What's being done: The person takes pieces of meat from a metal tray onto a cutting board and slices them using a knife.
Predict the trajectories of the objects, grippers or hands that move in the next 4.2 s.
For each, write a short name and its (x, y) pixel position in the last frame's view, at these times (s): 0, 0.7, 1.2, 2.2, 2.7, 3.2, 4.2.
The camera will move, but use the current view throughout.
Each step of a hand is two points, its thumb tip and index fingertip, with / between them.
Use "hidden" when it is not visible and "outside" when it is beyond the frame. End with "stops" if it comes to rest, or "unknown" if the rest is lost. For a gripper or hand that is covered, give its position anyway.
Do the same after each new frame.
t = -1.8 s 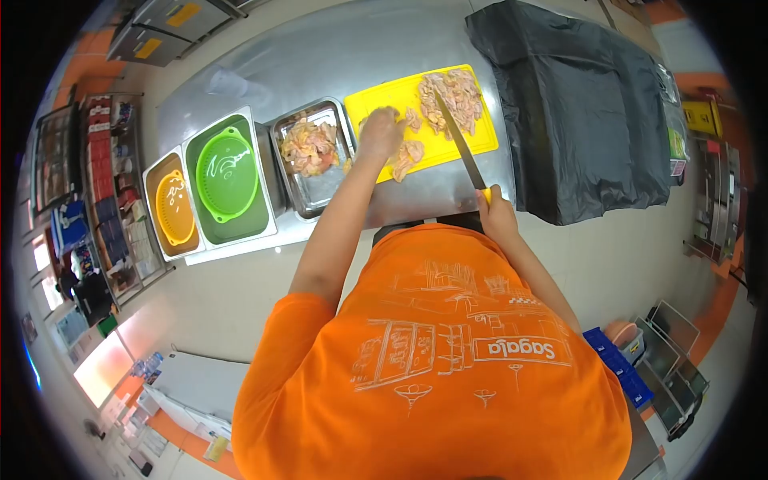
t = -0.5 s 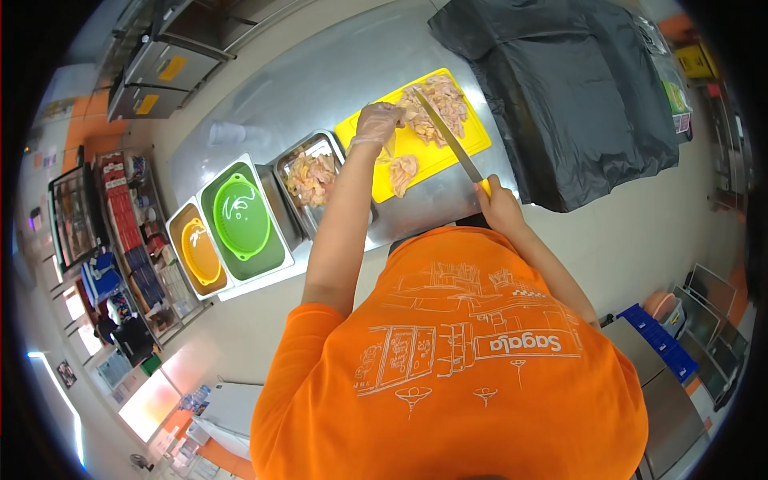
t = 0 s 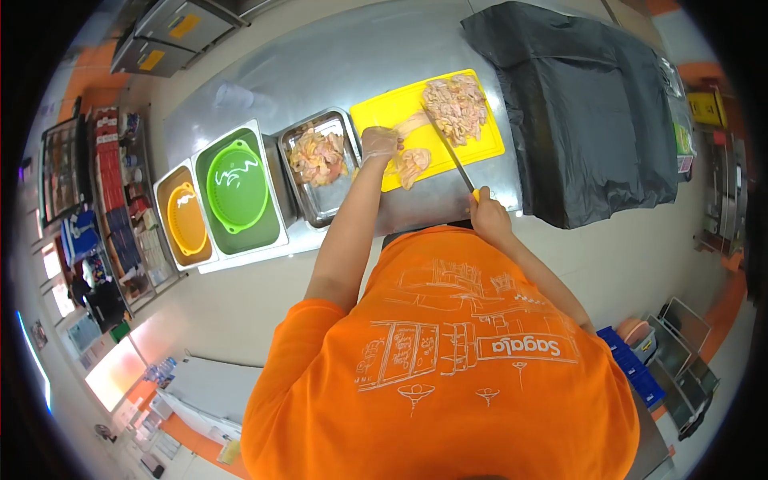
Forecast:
long knife with yellow handle: (457, 162) (435, 147) (452, 163) (437, 154) (441, 153) (478, 152) (443, 175)
large raw chicken piece: (413, 164) (413, 164) (413, 164) (413, 164) (413, 164) (413, 164) (367, 124)
left hand: (397, 131)/(399, 135) (398, 138)/(393, 141) (402, 132)/(394, 137) (406, 131)/(394, 135) (403, 128)/(394, 133) (419, 147)/(426, 135) (370, 121)/(369, 120)
right hand: (470, 198)/(481, 199) (455, 180)/(469, 178) (471, 194)/(486, 194) (460, 187)/(474, 187) (463, 184)/(476, 183) (491, 192)/(505, 194) (465, 203)/(476, 203)

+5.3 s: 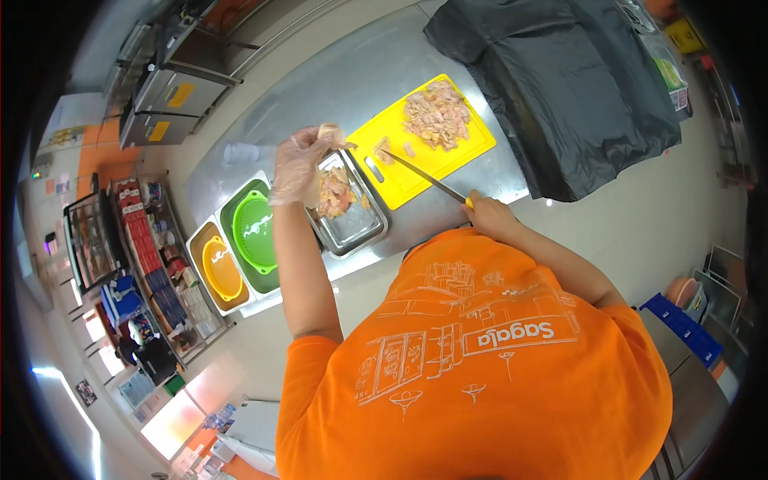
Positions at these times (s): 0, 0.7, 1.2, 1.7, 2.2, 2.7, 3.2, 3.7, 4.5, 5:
long knife with yellow handle: (437, 184) (467, 168) (455, 167) (449, 180) (448, 177) (446, 160) (455, 173) (459, 172) (454, 176) (446, 180)
large raw chicken piece: (331, 137) (425, 169) (424, 168) (423, 171) (418, 172) (422, 165) (417, 159) (407, 166) (418, 159) (413, 165)
left hand: (331, 134)/(333, 130) (430, 159)/(424, 164) (415, 171)/(411, 173) (417, 180)/(411, 182) (408, 176)/(407, 179) (417, 163)/(415, 165) (419, 161)/(404, 166) (405, 171)/(400, 171) (414, 161)/(411, 169) (409, 169)/(406, 173)
right hand: (466, 208)/(476, 204) (490, 202)/(503, 200) (480, 197)/(492, 194) (472, 208)/(486, 204) (473, 204)/(487, 202) (470, 187)/(482, 185) (478, 206)/(492, 203) (484, 205)/(497, 201) (479, 209)/(492, 207) (471, 208)/(484, 205)

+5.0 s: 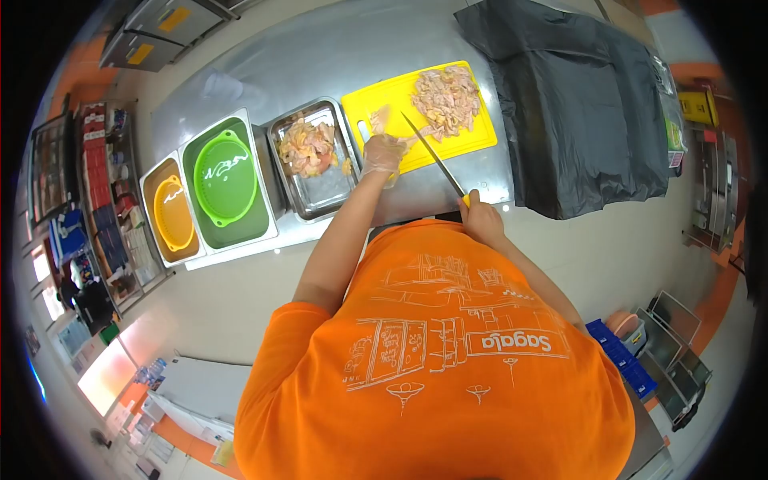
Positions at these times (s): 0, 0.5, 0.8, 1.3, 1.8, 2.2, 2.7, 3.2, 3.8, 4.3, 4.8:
long knife with yellow handle: (442, 166) (440, 163) (427, 144) (444, 152) (457, 154) (442, 160) (456, 173) (456, 166) (460, 160) (422, 141) (448, 162)
raw chicken strip: (379, 119) (379, 119) (379, 119) (379, 119) (379, 119) (379, 119) (380, 121) (402, 113) (406, 139) (401, 146) (400, 143)
left hand: (404, 144)/(399, 148) (405, 145)/(396, 144) (406, 147)/(397, 148) (404, 141)/(404, 147) (411, 142)/(405, 139) (410, 151)/(402, 152) (378, 107)/(373, 98) (408, 102)/(395, 106) (393, 155)/(386, 150) (400, 156)/(390, 162) (408, 143)/(404, 153)
right hand: (461, 200)/(473, 201) (455, 199)/(469, 199) (443, 177)/(458, 179) (456, 188)/(470, 189) (468, 190)/(481, 193) (460, 196)/(473, 196) (478, 205)/(490, 205) (472, 203)/(484, 203) (476, 203)/(488, 204) (442, 174)/(456, 174) (464, 199)/(477, 199)

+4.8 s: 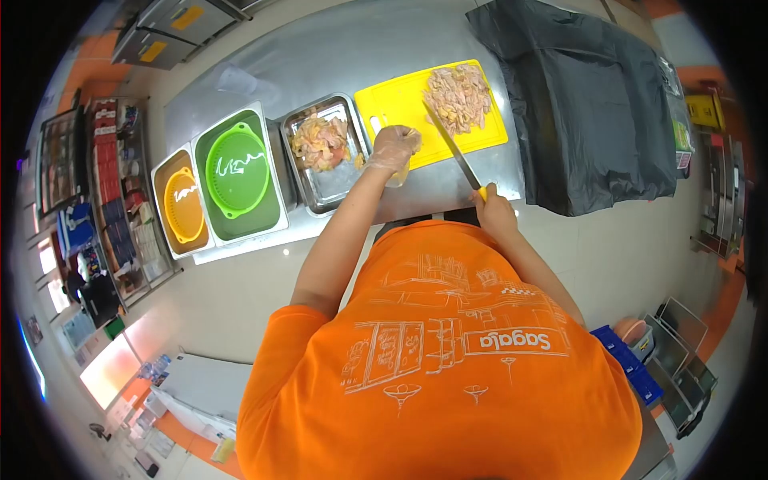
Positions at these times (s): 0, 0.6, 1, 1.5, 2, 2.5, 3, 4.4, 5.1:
long knife with yellow handle: (460, 157) (445, 164) (412, 124) (469, 159) (446, 161) (438, 163) (412, 131) (449, 138) (468, 131)
left hand: (421, 137)/(416, 148) (411, 144)/(399, 148) (414, 147)/(402, 156) (419, 138)/(414, 141) (406, 137)/(400, 139) (404, 137)/(399, 143) (406, 137)/(398, 146) (426, 146)/(411, 131) (401, 177)/(387, 170)
right hand: (475, 194)/(489, 194) (468, 198)/(481, 198) (432, 155)/(448, 152) (487, 196)/(500, 197) (467, 197)/(481, 196) (457, 198)/(472, 198) (432, 170)/(448, 170) (478, 172)/(488, 167) (502, 160)/(509, 155)

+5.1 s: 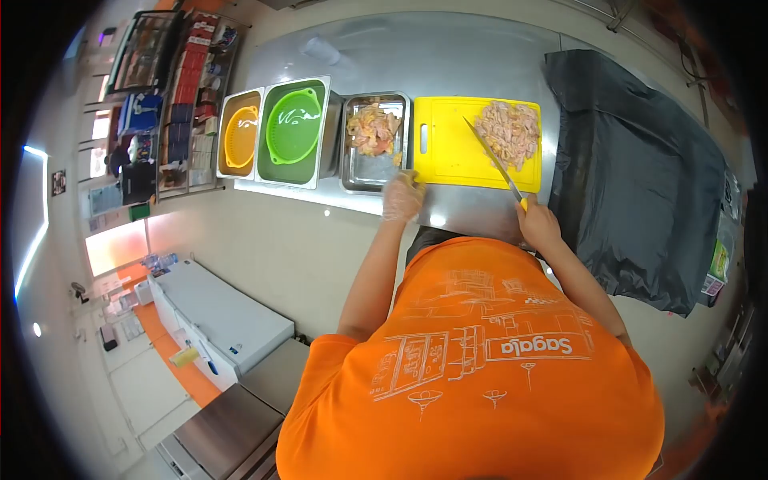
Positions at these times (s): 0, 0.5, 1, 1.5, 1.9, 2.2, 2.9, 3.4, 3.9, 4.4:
long knife with yellow handle: (499, 168) (502, 174) (503, 171) (484, 160) (477, 164) (485, 166) (486, 168) (477, 165) (489, 168) (490, 170)
handful of raw chicken pieces: hidden hidden hidden hidden hidden hidden (371, 155) (379, 173) stops
left hand: (424, 185)/(415, 175) (397, 156)/(393, 160) (393, 139)/(386, 143) (356, 144)/(352, 144) (371, 128)/(359, 125) (359, 123)/(354, 118) (375, 158)/(371, 158) (381, 129)/(373, 136) (363, 139)/(359, 136) (339, 125)/(344, 127)
right hand: (519, 206)/(530, 205) (517, 209)/(529, 210) (513, 210)/(526, 214) (498, 200)/(510, 199) (492, 202)/(504, 199) (500, 204)/(512, 203) (499, 205)/(511, 203) (494, 203)/(506, 201) (501, 206)/(511, 206) (504, 206)/(514, 205)

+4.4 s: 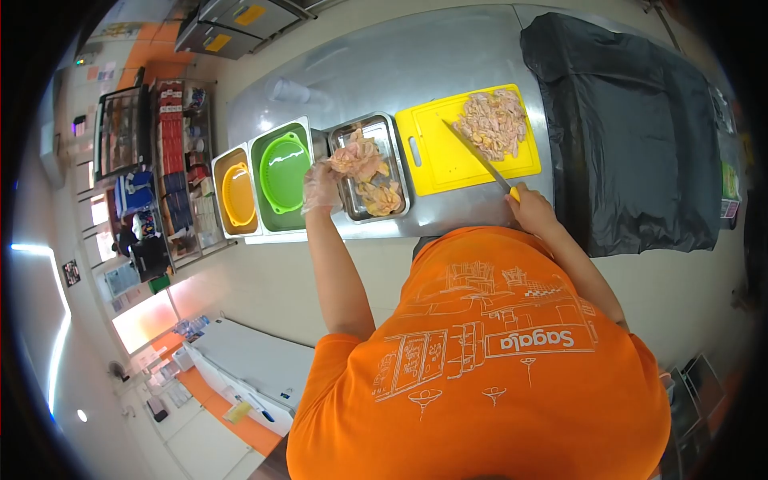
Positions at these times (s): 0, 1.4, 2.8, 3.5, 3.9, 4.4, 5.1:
long knife with yellow handle: (487, 166) (490, 161) (498, 167) (493, 180) (497, 164) (511, 157) (510, 157)
handful of raw chicken pieces: (379, 198) (386, 197) (372, 126) (453, 158) (457, 155) (460, 155) (461, 148)
left hand: (329, 163)/(334, 162) (393, 190)/(385, 198) (372, 119)/(366, 113) (454, 180)/(452, 171) (457, 160)/(439, 142) (464, 152)/(448, 148) (455, 128)/(457, 130)
right hand: (510, 197)/(520, 193) (509, 194)/(519, 191) (520, 201)/(530, 198) (515, 212)/(526, 208) (518, 201)/(530, 198) (528, 197)/(538, 197) (527, 198)/(536, 199)

